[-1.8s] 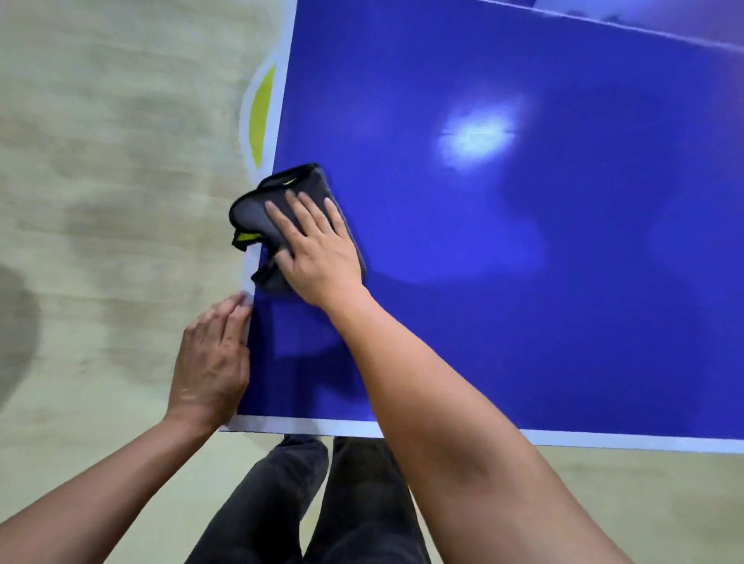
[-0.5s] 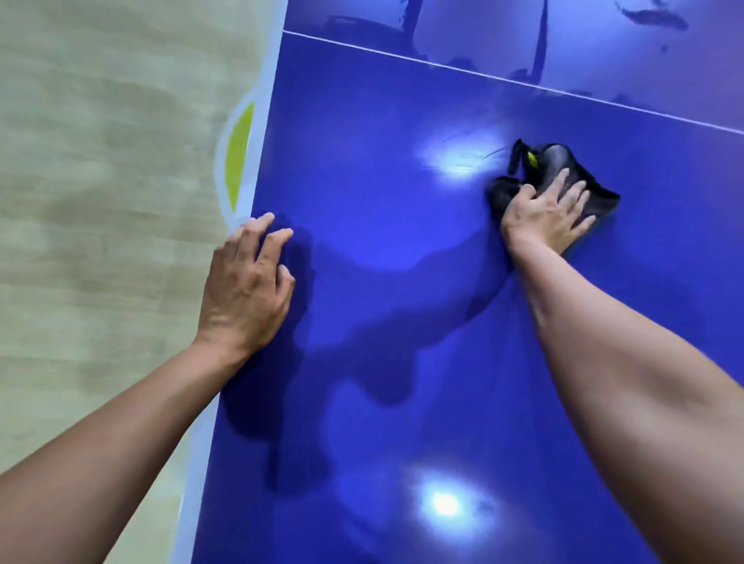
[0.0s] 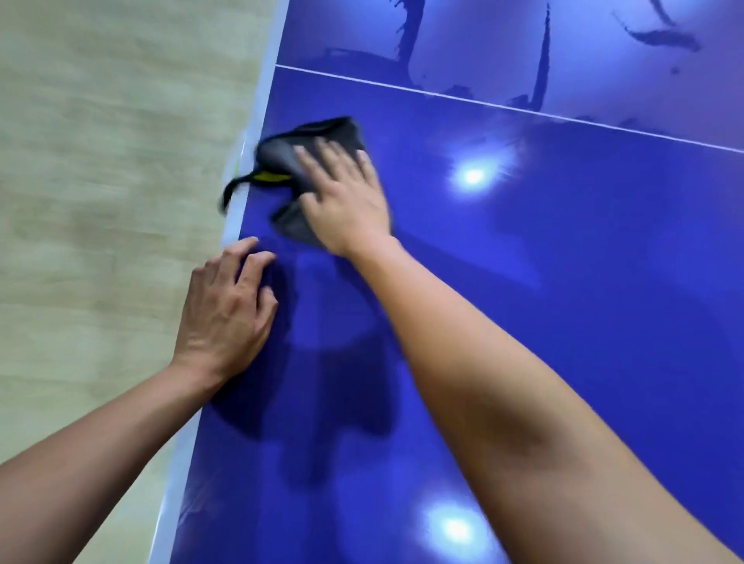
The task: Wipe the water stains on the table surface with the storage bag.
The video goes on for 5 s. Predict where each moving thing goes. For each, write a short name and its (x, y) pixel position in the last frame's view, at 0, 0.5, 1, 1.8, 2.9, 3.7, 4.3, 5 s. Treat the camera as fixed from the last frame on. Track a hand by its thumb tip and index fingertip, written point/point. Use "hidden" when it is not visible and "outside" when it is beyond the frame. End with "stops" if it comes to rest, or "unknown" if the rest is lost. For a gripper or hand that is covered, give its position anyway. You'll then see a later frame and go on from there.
dark gray cloth storage bag with yellow lining: (316, 177) (513, 134) (318, 112) (283, 158) outside outside outside outside
left hand: (261, 286)/(262, 256) (267, 254)/(265, 224) (265, 255)/(267, 224) (212, 303)/(214, 271) outside outside outside outside
right hand: (312, 197)/(308, 151) (494, 135)/(526, 116) (306, 127)/(305, 89) (268, 175)/(265, 132) outside outside outside outside

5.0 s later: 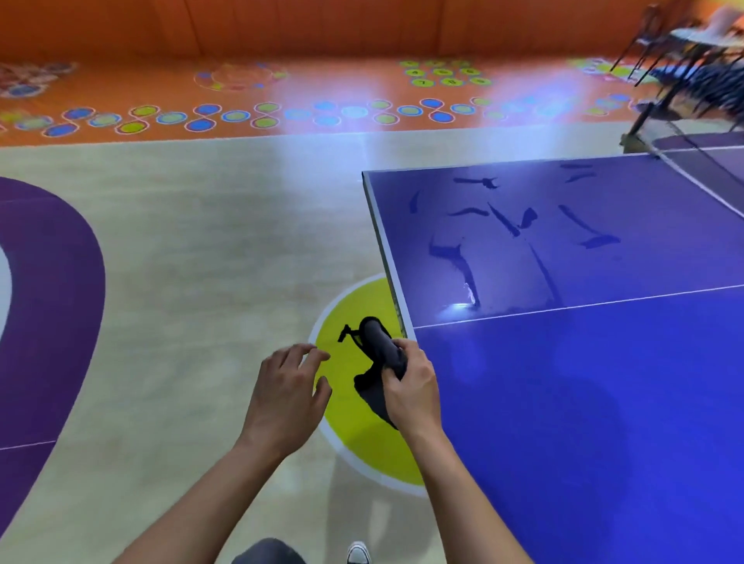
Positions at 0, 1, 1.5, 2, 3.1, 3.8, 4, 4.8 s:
dark gray cloth storage bag with yellow lining: (379, 364) (376, 172) (415, 137) (432, 140) (432, 238) (413, 300) (430, 308) (427, 308)
left hand: (318, 379)/(323, 366) (336, 158)/(343, 158) (384, 120)/(390, 122) (418, 114)/(426, 125) (469, 216)/(471, 229) (482, 243)/(490, 256) stops
right hand: (389, 369)/(389, 345) (378, 174)/(385, 169) (414, 142)/(424, 136) (427, 143)/(438, 141) (432, 232)/(426, 244) (424, 297)/(414, 312) (445, 305)/(438, 321) (443, 305)/(434, 322)

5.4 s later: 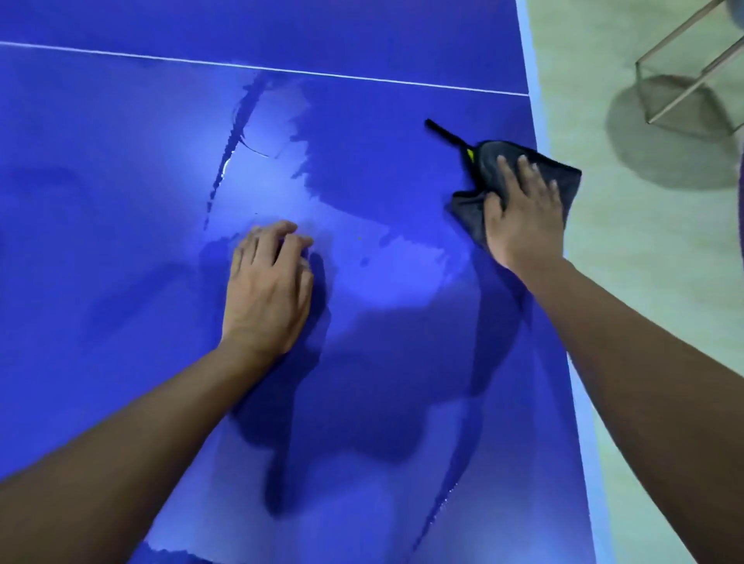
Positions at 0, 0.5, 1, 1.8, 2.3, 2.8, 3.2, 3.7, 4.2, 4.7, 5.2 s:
dark gray cloth storage bag with yellow lining: (514, 192) (314, 252) (539, 294) (562, 429) (263, 500) outside outside (234, 528) (276, 259) (302, 98) (240, 134)
left hand: (293, 264)/(296, 252) (281, 424)/(282, 385) (276, 420)/(276, 381) (270, 425)/(277, 382) outside outside outside (71, 471)/(98, 414) (81, 298)/(96, 263) stops
right hand: (490, 196)/(504, 163) (282, 270)/(287, 219) (523, 294)/(547, 256) (537, 442)/(557, 386) (224, 543)/(231, 460) outside/(568, 525) outside (199, 554)/(214, 480) (248, 269)/(265, 221) (273, 105)/(290, 70) (216, 149)/(218, 113)

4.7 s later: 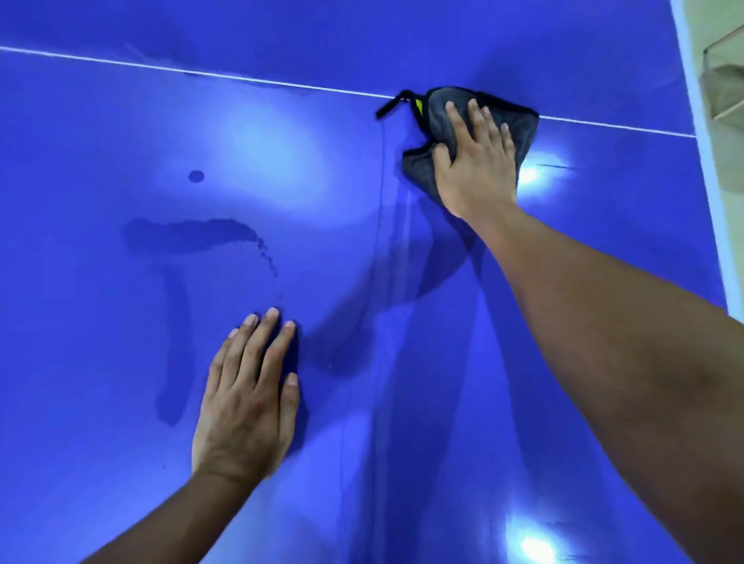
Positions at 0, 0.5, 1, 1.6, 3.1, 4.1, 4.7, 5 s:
dark gray cloth storage bag with yellow lining: (471, 142) (416, 187) (382, 411) outside (356, 111) (157, 461) outside (211, 545)
left hand: (287, 374)/(282, 325) (284, 375)/(282, 331) (277, 386)/(279, 343) outside (99, 301)/(99, 256) (18, 460)/(36, 413) outside/(64, 535) (64, 512)/(86, 451)
right hand: (442, 149)/(456, 108) (394, 205)/(386, 159) (352, 431)/(354, 365) outside (324, 112)/(344, 74) (115, 495)/(117, 426) outside (163, 560)/(177, 489)

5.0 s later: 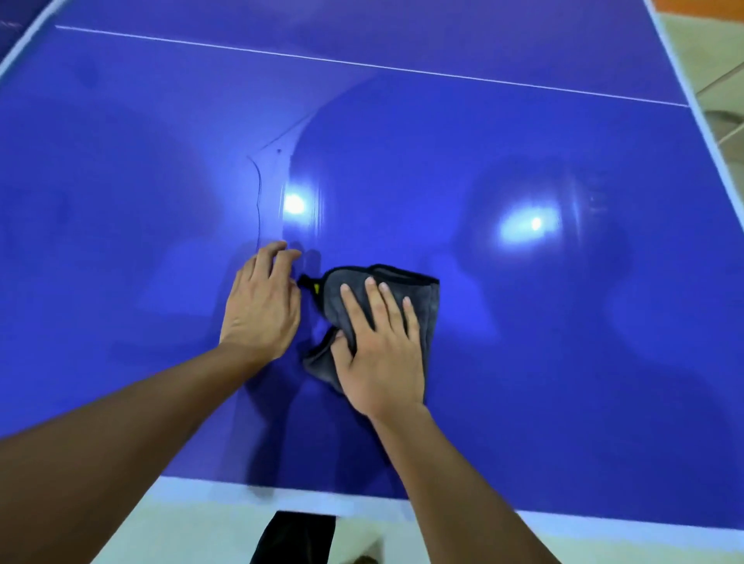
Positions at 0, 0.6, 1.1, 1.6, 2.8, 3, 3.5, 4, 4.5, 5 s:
dark gray cloth storage bag with yellow lining: (377, 328) (396, 163) (380, 110) (380, 88) (672, 125) (603, 120) (349, 142) (619, 177) (705, 191) (423, 195)
left hand: (289, 283)/(292, 260) (296, 155)/(296, 143) (303, 138)/(299, 129) (305, 138)/(301, 127) (474, 187)/(469, 174) (425, 201)/(417, 186) (424, 265)/(421, 241) (435, 267)/(422, 243) (430, 266)/(417, 241) (399, 335)/(400, 296)
right hand: (344, 334)/(353, 288) (372, 165)/(382, 135) (357, 111)/(362, 87) (358, 90)/(365, 67) (653, 123)/(667, 105) (582, 122)/(589, 102) (333, 153)/(324, 127) (601, 185)/(602, 158) (682, 188)/(704, 172) (403, 209)/(401, 173)

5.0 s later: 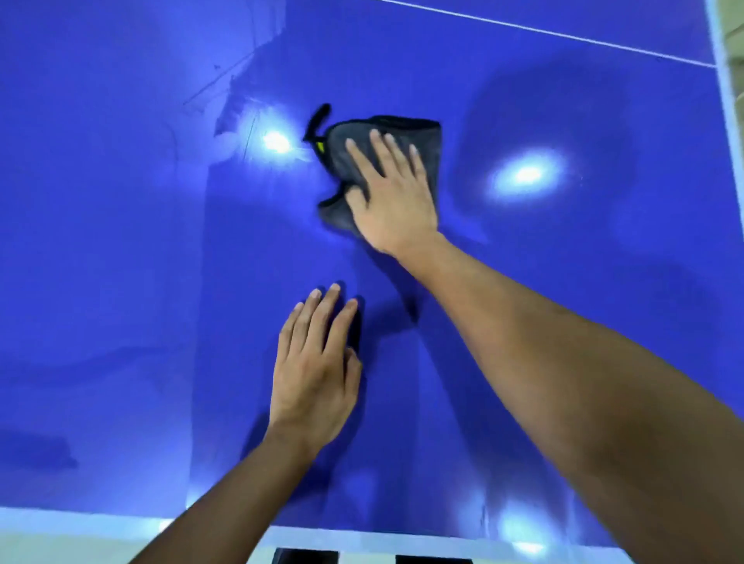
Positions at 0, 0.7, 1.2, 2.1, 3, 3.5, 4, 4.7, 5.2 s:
dark gray cloth storage bag with yellow lining: (381, 172) (628, 216) (714, 245) (253, 279) (719, 386) (742, 290) (722, 446) (292, 416) outside
left hand: (339, 347)/(343, 301) (345, 369)/(344, 320) (345, 367)/(341, 321) (278, 484)/(276, 436) (538, 434)/(521, 387) (535, 436)/(523, 391) (423, 495)/(420, 440) outside/(214, 535) outside/(214, 543)
right hand: (356, 191)/(356, 143) (611, 230)/(619, 192) (692, 249)/(714, 217) (225, 305)/(222, 253) (688, 395)/(707, 354) (722, 298)/(734, 262) (684, 440)/(718, 405) (269, 455)/(266, 396) outside

